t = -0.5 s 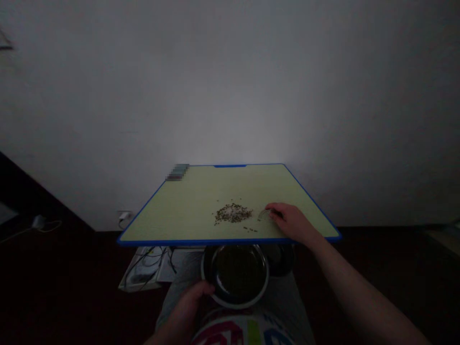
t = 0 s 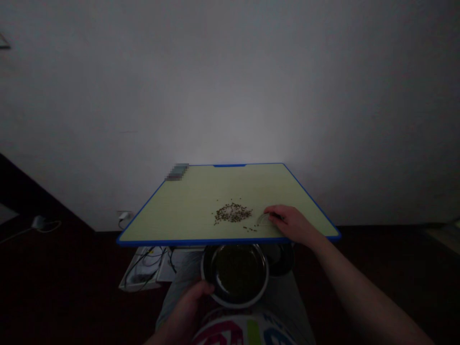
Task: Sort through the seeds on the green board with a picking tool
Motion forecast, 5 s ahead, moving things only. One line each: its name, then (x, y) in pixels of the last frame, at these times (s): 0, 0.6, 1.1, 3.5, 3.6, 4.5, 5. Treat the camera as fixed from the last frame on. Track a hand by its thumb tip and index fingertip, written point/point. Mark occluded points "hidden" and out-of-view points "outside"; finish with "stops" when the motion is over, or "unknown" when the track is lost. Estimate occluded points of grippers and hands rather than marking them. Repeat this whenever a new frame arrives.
metal tweezers: (265, 214) (264, 210) (253, 214) (266, 213) (266, 213) (260, 206) (259, 205)
steel bowl of green beans: (235, 274) (235, 273) (235, 273) (230, 246) (229, 246) (216, 247) (214, 242)
left hand: (216, 288)/(223, 275) (217, 289)/(224, 276) (217, 289)/(223, 276) (214, 266)/(216, 255) (214, 266)/(216, 255) (199, 263)/(200, 259) unknown
right hand: (271, 216)/(263, 213) (269, 215)/(262, 209) (258, 220)/(250, 213) (275, 216)/(265, 214) (274, 216)/(266, 214) (267, 209)/(260, 208) (265, 209)/(259, 208)

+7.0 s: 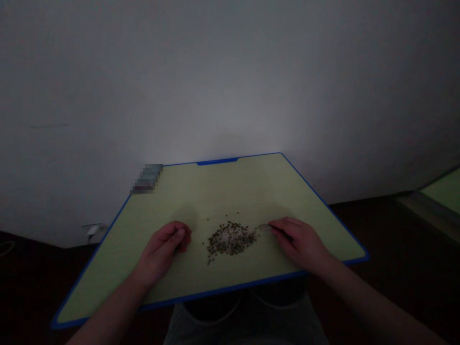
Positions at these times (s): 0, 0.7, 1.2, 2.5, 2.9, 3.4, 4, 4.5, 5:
right hand: (275, 230)/(266, 226) (273, 228)/(264, 226) (277, 233)/(268, 231) (277, 234)/(268, 232) (276, 233)/(266, 229) (278, 235)/(269, 232) (276, 232)/(267, 229) (272, 231)/(263, 228) (272, 221)/(266, 218)

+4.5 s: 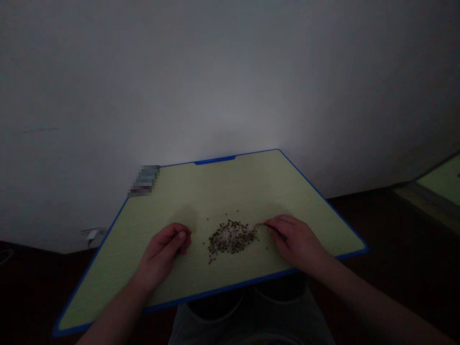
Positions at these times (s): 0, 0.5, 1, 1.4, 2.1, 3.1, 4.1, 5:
metal tweezers: (265, 224) (267, 214) (267, 226) (268, 230) (268, 235) (266, 232) (267, 230) (267, 237)
right hand: (270, 228)/(261, 225) (270, 218)/(264, 215) (272, 231)/(263, 228) (274, 233)/(265, 231) (275, 238)/(267, 238) (274, 237)/(265, 235) (274, 233)/(266, 231) (275, 239)/(267, 238)

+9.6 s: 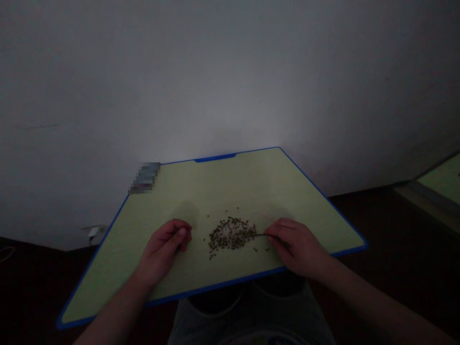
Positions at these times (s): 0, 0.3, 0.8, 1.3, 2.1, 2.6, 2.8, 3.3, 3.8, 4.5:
metal tweezers: (264, 235) (263, 238) (263, 246) (258, 242) (275, 214) (266, 226) (265, 233) (274, 238) (271, 233) (275, 234)
right hand: (272, 239)/(264, 237) (270, 241)/(262, 241) (273, 247)/(264, 248) (265, 246)/(256, 244) (281, 219)/(274, 216) (272, 229)/(264, 229) (271, 236)/(263, 236) (283, 240)/(274, 238) stops

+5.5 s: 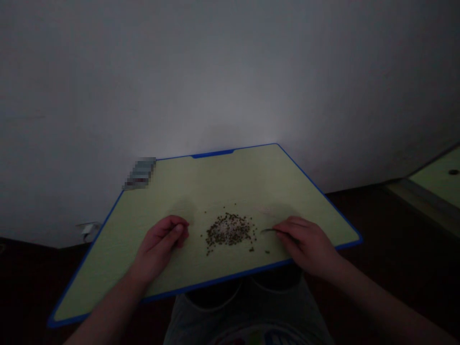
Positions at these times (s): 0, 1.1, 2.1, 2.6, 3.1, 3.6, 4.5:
metal tweezers: (272, 230) (268, 233) (269, 239) (269, 245) (269, 217) (270, 235) (259, 219)
right hand: (280, 233)/(270, 231) (279, 237)/(270, 235) (280, 240)/(270, 240) (279, 246)/(269, 246) (277, 222)/(268, 220) (280, 236)/(270, 236) (266, 222)/(257, 221)

